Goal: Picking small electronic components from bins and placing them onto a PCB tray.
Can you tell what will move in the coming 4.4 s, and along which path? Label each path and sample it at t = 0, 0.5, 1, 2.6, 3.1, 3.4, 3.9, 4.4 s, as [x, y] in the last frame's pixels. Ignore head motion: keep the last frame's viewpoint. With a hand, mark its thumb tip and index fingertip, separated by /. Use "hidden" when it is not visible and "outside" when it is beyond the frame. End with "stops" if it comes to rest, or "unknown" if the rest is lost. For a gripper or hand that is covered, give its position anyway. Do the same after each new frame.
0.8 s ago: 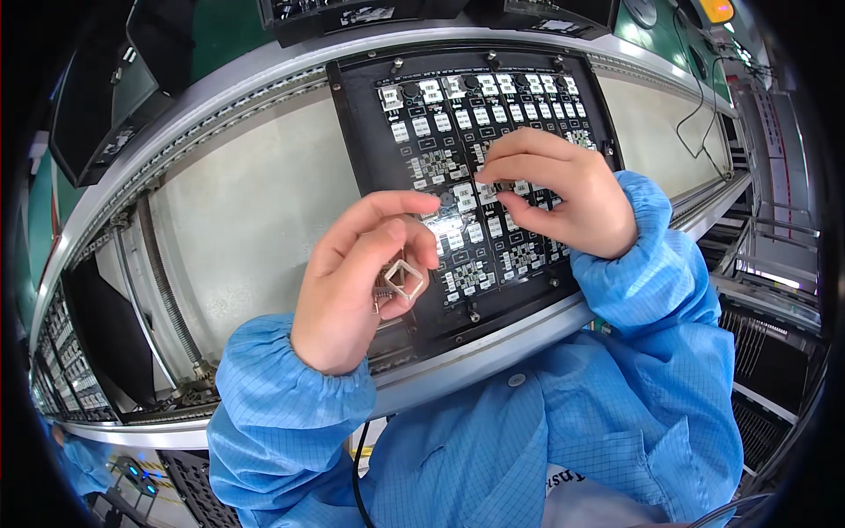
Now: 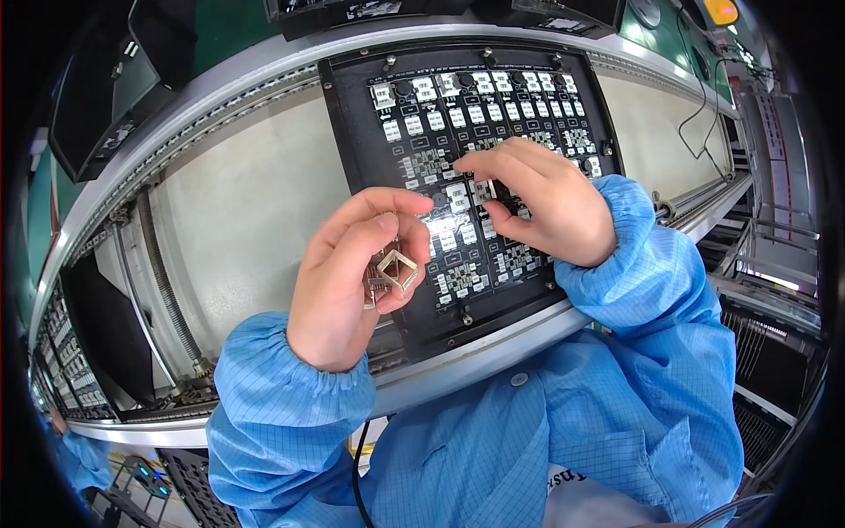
bunch of small metal connector frames: [389, 273] [390, 274] [396, 275] [293, 247] [305, 240] [309, 241] [311, 239] [360, 254]
black PCB carrier tray: [478, 187] [470, 190] [467, 192] [451, 189] [474, 187] [471, 188] [466, 189] [462, 190]
left hand: [385, 215]/[420, 205] [388, 216]/[427, 209] [393, 218]/[430, 210] [262, 206]/[280, 203] [279, 197]/[304, 187] [286, 196]/[309, 186] [287, 194]/[311, 187] [313, 204]/[369, 180]
right hand: [496, 201]/[463, 166] [489, 205]/[454, 170] [484, 214]/[446, 179] [493, 84]/[470, 58] [512, 93]/[486, 51] [509, 93]/[484, 52] [500, 94]/[473, 57] [500, 87]/[480, 58]

